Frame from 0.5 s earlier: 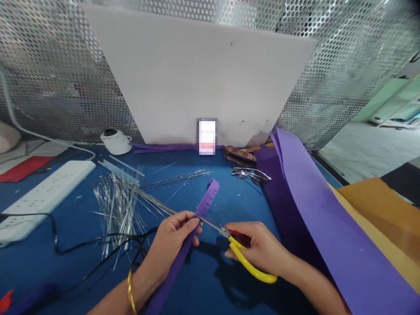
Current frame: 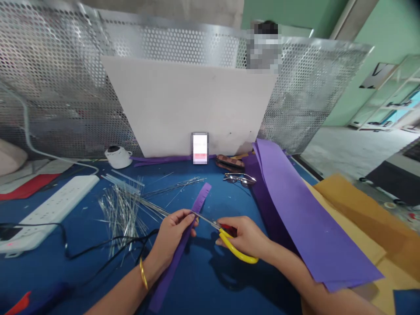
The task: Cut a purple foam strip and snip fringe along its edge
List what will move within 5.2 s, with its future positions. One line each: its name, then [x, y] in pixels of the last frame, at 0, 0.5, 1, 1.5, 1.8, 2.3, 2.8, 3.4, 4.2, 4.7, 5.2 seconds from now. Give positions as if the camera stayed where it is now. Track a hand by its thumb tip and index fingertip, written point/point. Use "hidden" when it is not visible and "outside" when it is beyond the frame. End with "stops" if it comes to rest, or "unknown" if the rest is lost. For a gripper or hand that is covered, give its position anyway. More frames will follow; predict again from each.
narrow purple foam strip: [186, 234] [183, 211] [183, 208] [152, 189] [174, 192] [175, 192] [173, 177] stops
scissors with yellow and red handles: [226, 234] [227, 206] [227, 216] [193, 186] [217, 189] [221, 192] [219, 193] [217, 192] stops
left hand: [198, 214]/[198, 219] [199, 188]/[197, 191] [200, 188]/[197, 192] [167, 169]/[163, 168] [186, 177]/[183, 179] [184, 177]/[183, 187] [179, 176]/[180, 187] [178, 177]/[180, 186] [178, 176]/[179, 187] [176, 174]/[180, 180] [177, 174]/[180, 184]
right hand: [218, 244]/[224, 240] [218, 214]/[223, 212] [216, 224]/[224, 219] [183, 196]/[189, 190] [209, 202]/[211, 194] [210, 208]/[209, 195] [210, 210]/[208, 194] [203, 212]/[207, 193] [205, 207]/[212, 196] [202, 204]/[208, 195] [203, 203]/[212, 199]

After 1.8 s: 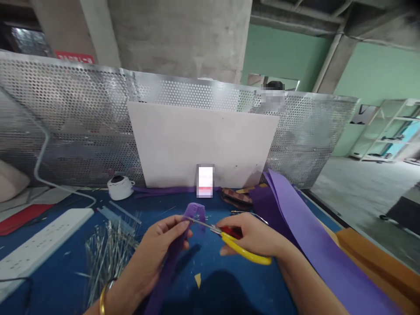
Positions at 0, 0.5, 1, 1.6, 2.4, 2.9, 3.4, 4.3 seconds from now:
narrow purple foam strip: [179, 242] [182, 245] [182, 225] [182, 223] [183, 223] [185, 220] [184, 222] [186, 224]
scissors with yellow and red handles: [228, 239] [234, 245] [232, 247] stops
left hand: [194, 222]/[191, 224] [193, 226]/[191, 238] [189, 225]/[188, 239] [188, 225]/[188, 237] [187, 224]/[187, 237] [185, 222]/[189, 227] [186, 221]/[188, 234] [186, 221]/[188, 240]
right hand: [220, 257]/[221, 244] [223, 270]/[220, 248] [222, 272]/[220, 248] [214, 275]/[218, 246] [215, 267]/[224, 251] [213, 262]/[220, 248] [214, 262]/[225, 255] [215, 265]/[224, 253]

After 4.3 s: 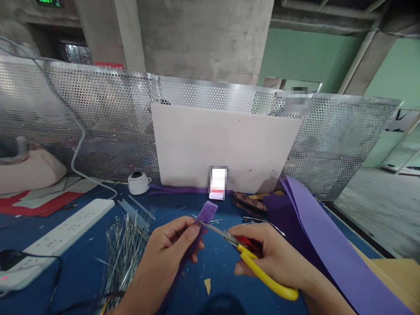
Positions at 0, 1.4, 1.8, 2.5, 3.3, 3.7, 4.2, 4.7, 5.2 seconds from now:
left hand: [202, 222]/[203, 242] [206, 225]/[203, 239] [205, 225]/[204, 239] [207, 224]/[204, 238] [204, 225]/[201, 238] [202, 225]/[200, 240] [201, 224]/[199, 236] [199, 220]/[197, 228] [198, 220]/[199, 234]
right hand: [229, 272]/[239, 261] [232, 276]/[231, 257] [229, 277]/[226, 246] [231, 281]/[231, 266] [225, 284]/[231, 265] [224, 280]/[235, 264] [226, 275]/[235, 263] [228, 270]/[242, 262] [225, 266]/[229, 260]

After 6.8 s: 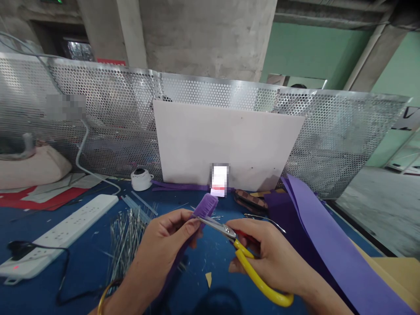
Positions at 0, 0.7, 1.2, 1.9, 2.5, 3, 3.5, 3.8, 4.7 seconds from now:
narrow purple foam strip: [199, 215] [199, 216] [200, 215] [203, 271] [217, 287] [215, 293] [216, 295] [216, 293] [216, 291]
scissors with yellow and red handles: [243, 249] [242, 249] [240, 246] [254, 293] outside outside outside stops
left hand: [203, 218]/[201, 229] [202, 217]/[199, 233] [204, 217]/[202, 228] [221, 256]/[216, 262] [222, 299]/[219, 306] [220, 305]/[215, 310] [219, 308]/[219, 311] [220, 306]/[219, 313] [217, 302]/[216, 310]
right hand: [226, 267]/[224, 241] [225, 265]/[233, 254] [226, 260]/[242, 255] [235, 309]/[243, 307] outside outside outside outside outside

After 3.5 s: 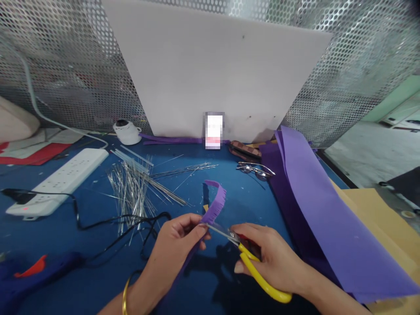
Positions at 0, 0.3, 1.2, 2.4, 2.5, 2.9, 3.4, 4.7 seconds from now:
right hand: [232, 269]/[231, 247] [230, 267]/[232, 248] [230, 263]/[233, 251] [232, 269]/[230, 243] [233, 270]/[229, 242] [231, 273]/[230, 247] [229, 268]/[230, 249] [232, 269]/[237, 262]

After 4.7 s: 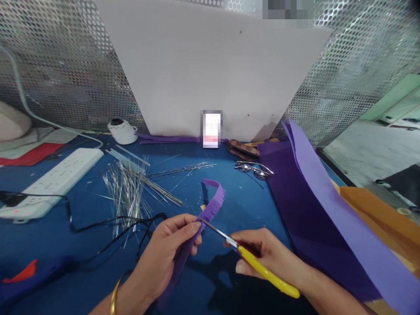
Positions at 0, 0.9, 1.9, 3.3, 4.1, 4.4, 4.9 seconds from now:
right hand: [229, 272]/[234, 264] [226, 273]/[227, 246] [225, 271]/[244, 263] [228, 275]/[225, 247] [224, 268]/[226, 251] [224, 268]/[228, 253] [224, 273]/[245, 263]

